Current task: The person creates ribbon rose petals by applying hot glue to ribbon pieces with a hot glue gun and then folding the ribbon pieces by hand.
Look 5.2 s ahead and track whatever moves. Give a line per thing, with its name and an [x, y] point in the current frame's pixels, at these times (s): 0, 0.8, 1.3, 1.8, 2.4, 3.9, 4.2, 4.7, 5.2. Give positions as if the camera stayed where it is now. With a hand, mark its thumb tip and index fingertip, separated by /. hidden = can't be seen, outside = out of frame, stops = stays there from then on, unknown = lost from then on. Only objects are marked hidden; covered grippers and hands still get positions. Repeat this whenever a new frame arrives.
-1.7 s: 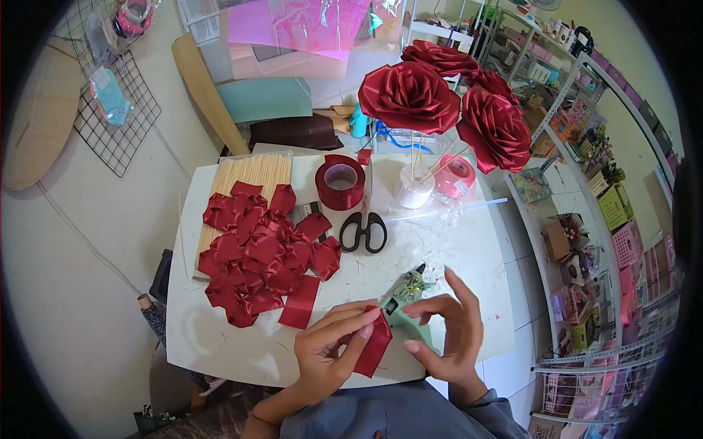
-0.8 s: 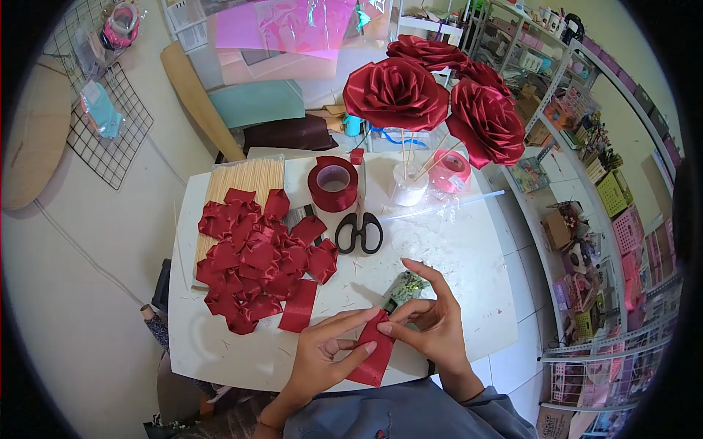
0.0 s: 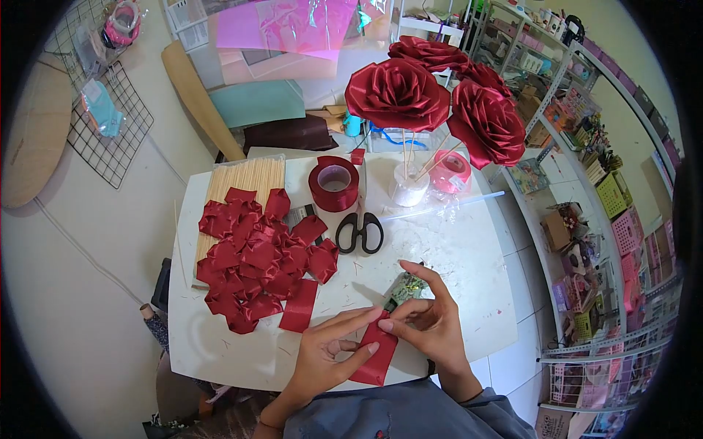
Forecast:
mint green hot glue gun: [403, 296] [403, 296] [403, 296] [403, 296] [403, 296] [403, 296] [403, 296] [404, 308] [457, 309]
red satin ribbon piece: [375, 353] [371, 342] [367, 333] [370, 329] [369, 325] [358, 354] [356, 351] [344, 316] [313, 284]
left hand: [374, 346]/[377, 307] [368, 340]/[364, 298] [362, 335]/[358, 305] [366, 349]/[364, 309] [366, 347]/[362, 307] [344, 357]/[329, 311] [347, 347]/[366, 326] [327, 309]/[324, 288] [295, 295]/[292, 271]
right hand: [384, 326]/[403, 264] [393, 324]/[412, 267] [384, 364]/[382, 354] [379, 355]/[384, 342] [375, 351]/[397, 327] [370, 354]/[381, 363] [368, 360]/[381, 353] [406, 332]/[422, 293] [441, 335]/[438, 301]

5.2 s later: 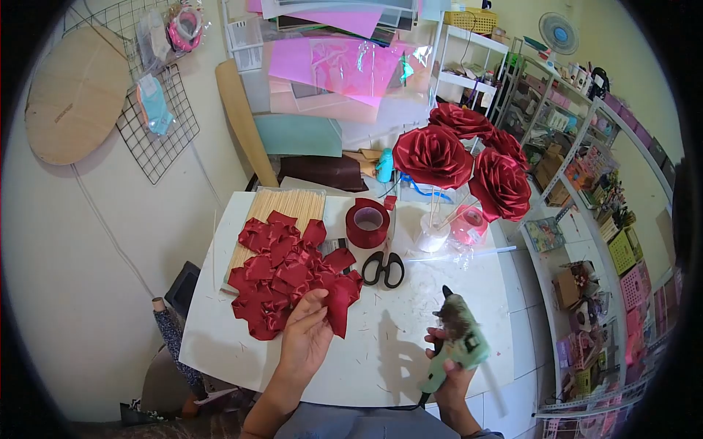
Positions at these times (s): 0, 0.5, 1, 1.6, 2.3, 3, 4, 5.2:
mint green hot glue gun: [460, 338] [426, 348] [408, 351] [405, 349] [404, 349] [402, 358] [421, 313] [421, 313]
red satin ribbon piece: [341, 303] [342, 311] [343, 321] [351, 314] [357, 320] hidden [358, 332] [382, 367]
left hand: [323, 310]/[325, 289] [341, 321]/[337, 296] [344, 319]/[344, 300] [350, 321]/[348, 299] [355, 330]/[357, 308] unknown
right hand: [444, 358]/[445, 331] [395, 368]/[393, 352] [380, 365]/[384, 358] [377, 363]/[387, 356] [375, 363]/[386, 356] [377, 375]/[385, 369] [422, 349]/[440, 325] [392, 348]/[388, 337]

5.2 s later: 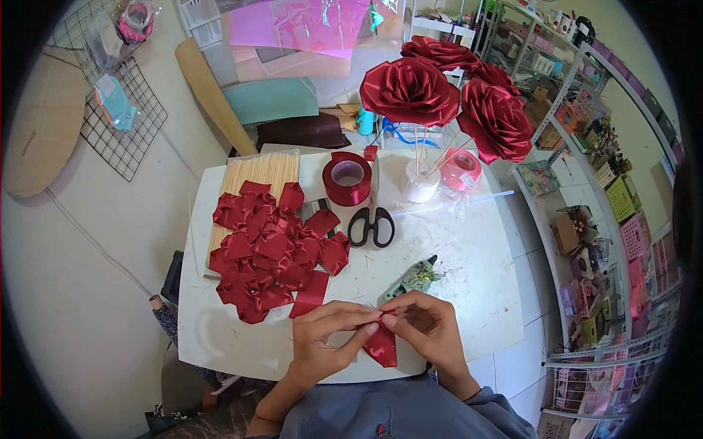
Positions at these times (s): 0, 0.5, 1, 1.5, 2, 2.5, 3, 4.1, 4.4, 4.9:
red satin ribbon piece: [380, 342] [376, 340] [375, 337] [375, 339] [365, 335] [376, 303] [367, 308] [351, 338] [346, 342] [337, 335]
left hand: [370, 324]/[376, 312] [372, 324]/[364, 305] [369, 319]/[348, 295] [371, 321]/[356, 298] [358, 316]/[349, 304] [352, 321]/[330, 293] [358, 327]/[342, 298] [347, 333]/[353, 313] [335, 328]/[342, 319] [327, 321]/[332, 319]
right hand: [388, 320]/[382, 308] [384, 319]/[385, 299] [383, 319]/[386, 286] [380, 323]/[384, 283] [370, 326]/[375, 281] [376, 310]/[398, 262] [381, 309]/[380, 287] [372, 338]/[357, 323] [364, 349]/[351, 327] [357, 350]/[382, 289]

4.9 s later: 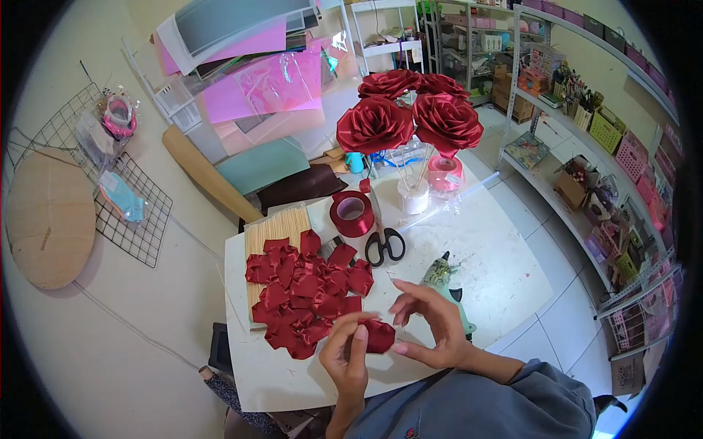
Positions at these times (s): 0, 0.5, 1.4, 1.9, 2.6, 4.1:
mint green hot glue gun: [439, 282] [439, 282] [439, 282] [435, 294] [470, 282] [468, 294]
red satin ribbon piece: [377, 336] [375, 340] [342, 311] hidden hidden hidden
red satin ribbon piece: [350, 306] [350, 306] [350, 306] [350, 306] [348, 330] [386, 306]
left hand: [365, 327]/[369, 324] [374, 328]/[366, 332] [351, 299]/[338, 309] [286, 278]/[269, 270] [361, 344]/[355, 326] [396, 321]/[387, 288]
right hand: [395, 340]/[399, 282] [385, 342]/[384, 292] [427, 312]/[433, 284] [445, 326]/[457, 282] [465, 312]/[453, 295] [452, 318]/[446, 317]

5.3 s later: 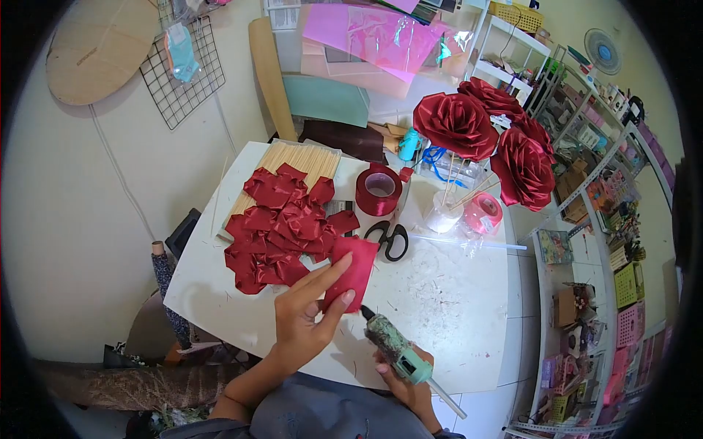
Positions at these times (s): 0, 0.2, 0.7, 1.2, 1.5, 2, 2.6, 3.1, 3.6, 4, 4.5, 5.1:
mint green hot glue gun: [398, 350] [408, 326] [411, 300] stops
red satin ribbon piece: [349, 274] [344, 252] [389, 299] [398, 311] [386, 319] [379, 319] [387, 320] [382, 328] [377, 310] [381, 318] [385, 311] [382, 304]
left hand: [350, 292]/[349, 258] [344, 270]/[338, 231] [378, 311]/[384, 269] [391, 318]/[402, 281] [383, 320]/[393, 284] [378, 306]/[385, 284] [382, 318]/[393, 295] [371, 333]/[389, 316] [365, 316]/[378, 288] [369, 328]/[380, 302] [364, 322]/[379, 301] [365, 326]/[374, 294]
right hand: [365, 369]/[379, 360] [390, 350]/[410, 328] [425, 322]/[440, 298] [422, 315]/[422, 303] [409, 323]/[408, 306] [405, 330]/[397, 313] [399, 317]/[433, 276] [399, 318]/[426, 284] [377, 347]/[382, 330] [375, 354]/[390, 329] [376, 336]/[406, 313] [373, 335]/[409, 307]

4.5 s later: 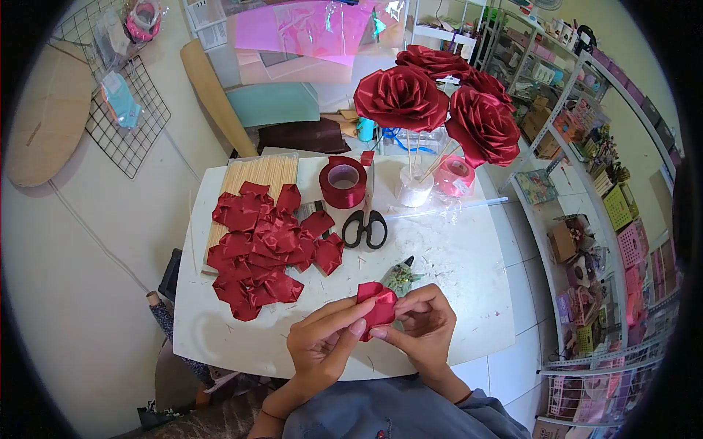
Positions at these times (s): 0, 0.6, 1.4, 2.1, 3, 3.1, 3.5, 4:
red satin ribbon piece: [376, 308] [371, 302] [365, 312] [352, 323] [344, 308] [349, 309] [370, 335] [322, 303]
left hand: [360, 322]/[368, 299] [363, 325]/[361, 293] [359, 320]/[324, 270] [341, 296]/[317, 261] [330, 287]/[308, 263] [331, 294]/[311, 268] [356, 336]/[349, 283] [331, 312]/[328, 278]
right hand: [377, 331]/[400, 302] [374, 331]/[401, 294] [374, 321]/[363, 321] [354, 333]/[355, 338] [363, 329]/[358, 320] [369, 324]/[367, 317] [393, 321]/[390, 314] [585, 297]/[590, 290]

